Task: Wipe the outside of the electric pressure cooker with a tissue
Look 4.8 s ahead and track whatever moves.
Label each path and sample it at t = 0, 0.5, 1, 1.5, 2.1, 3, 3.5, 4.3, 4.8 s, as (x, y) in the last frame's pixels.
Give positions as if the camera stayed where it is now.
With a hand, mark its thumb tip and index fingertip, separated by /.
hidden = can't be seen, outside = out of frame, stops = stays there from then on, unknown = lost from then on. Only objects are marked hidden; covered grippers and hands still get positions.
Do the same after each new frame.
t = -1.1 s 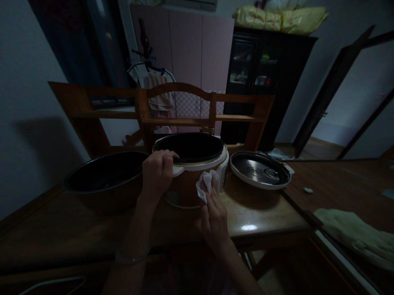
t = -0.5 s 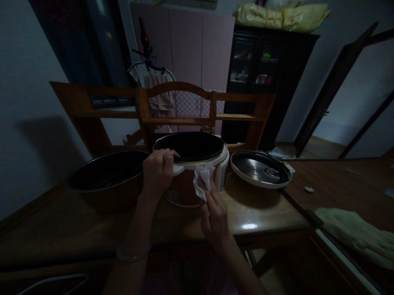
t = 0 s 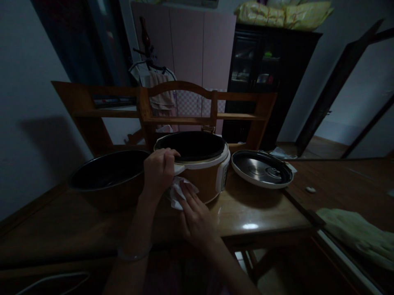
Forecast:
white tissue: (180, 193) (180, 202) (175, 191) (201, 197) (210, 182) (198, 194) (235, 190) (239, 194) (238, 200)
right hand: (184, 212)/(176, 190) (188, 223)/(178, 201) (179, 209)/(170, 192) (203, 220)/(197, 197) (204, 199)/(205, 180) (198, 221)/(194, 197) (256, 197)/(245, 185) (241, 192)/(240, 188) (240, 195)/(238, 193)

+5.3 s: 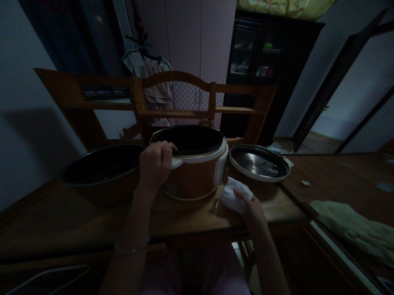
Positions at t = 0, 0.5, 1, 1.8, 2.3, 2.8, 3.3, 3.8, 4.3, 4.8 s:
white tissue: (236, 195) (235, 197) (232, 197) (237, 197) (238, 181) (208, 175) (207, 169) (201, 171) (208, 167) (200, 181)
right hand: (237, 190)/(236, 187) (234, 191)/(234, 190) (233, 194)/(232, 192) (241, 192)/(236, 189) (240, 185)/(231, 187) (193, 186)/(209, 169) (193, 179)/(210, 163) (189, 184)/(199, 165) (198, 180)/(209, 163) (191, 196)/(199, 176)

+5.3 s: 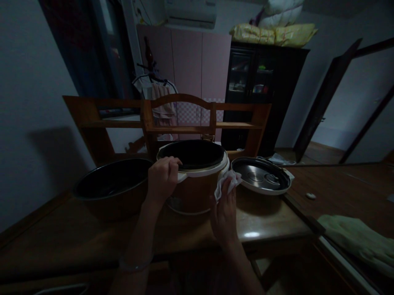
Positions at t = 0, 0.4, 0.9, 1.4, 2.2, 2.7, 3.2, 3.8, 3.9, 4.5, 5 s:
white tissue: (227, 183) (218, 189) (218, 196) (218, 202) (220, 188) (220, 199) (218, 203) (221, 208) (230, 204) (227, 192) (223, 198)
right hand: (212, 198)/(227, 180) (208, 203)/(216, 184) (210, 209)/(217, 191) (218, 216)/(217, 197) (220, 203)/(217, 184) (219, 214)/(217, 194) (221, 218)/(217, 198) (223, 221)/(221, 202) (228, 216)/(228, 199) (223, 203)/(222, 192) (214, 208)/(216, 199)

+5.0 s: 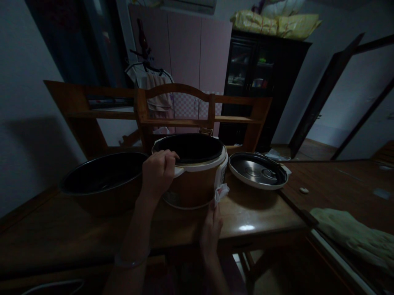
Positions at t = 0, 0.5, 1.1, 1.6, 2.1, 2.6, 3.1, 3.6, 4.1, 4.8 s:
white tissue: (221, 193) (214, 198) (213, 201) (231, 203) (224, 177) (217, 194) (221, 199) (227, 184) (216, 192) (229, 194)
right hand: (212, 203)/(214, 193) (204, 206)/(209, 195) (209, 212)/(207, 201) (239, 206)/(235, 194) (220, 192)/(220, 176) (216, 210)/(214, 190) (218, 213)/(217, 198) (224, 201)/(223, 182) (218, 210)/(214, 189) (227, 211)/(223, 192)

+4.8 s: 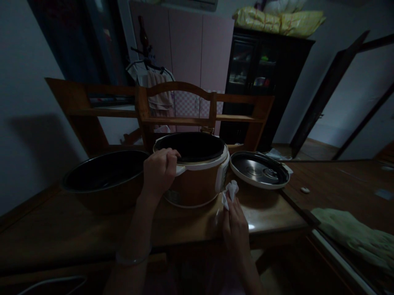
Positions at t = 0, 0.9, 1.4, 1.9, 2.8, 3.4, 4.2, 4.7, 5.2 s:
white tissue: (230, 193) (220, 196) (232, 182) (222, 183) (221, 193) (230, 193) stops
right hand: (228, 209)/(224, 191) (223, 214)/(216, 196) (228, 198)/(228, 180) (221, 201)/(221, 181) (224, 212)/(218, 192) (227, 210)/(226, 192) stops

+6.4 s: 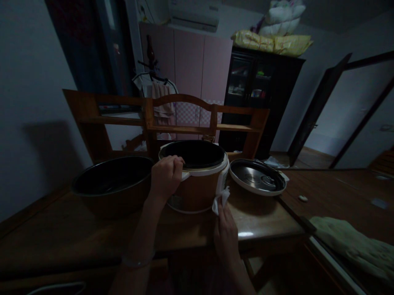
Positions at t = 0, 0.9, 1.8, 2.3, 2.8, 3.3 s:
white tissue: (220, 199) (220, 192) (224, 196) (228, 196) (220, 190) (220, 192)
right hand: (221, 218)/(220, 198) (219, 212)/(219, 191) (222, 213)/(222, 195) (223, 211)/(225, 194) (219, 209)/(218, 190) (219, 211)/(218, 191)

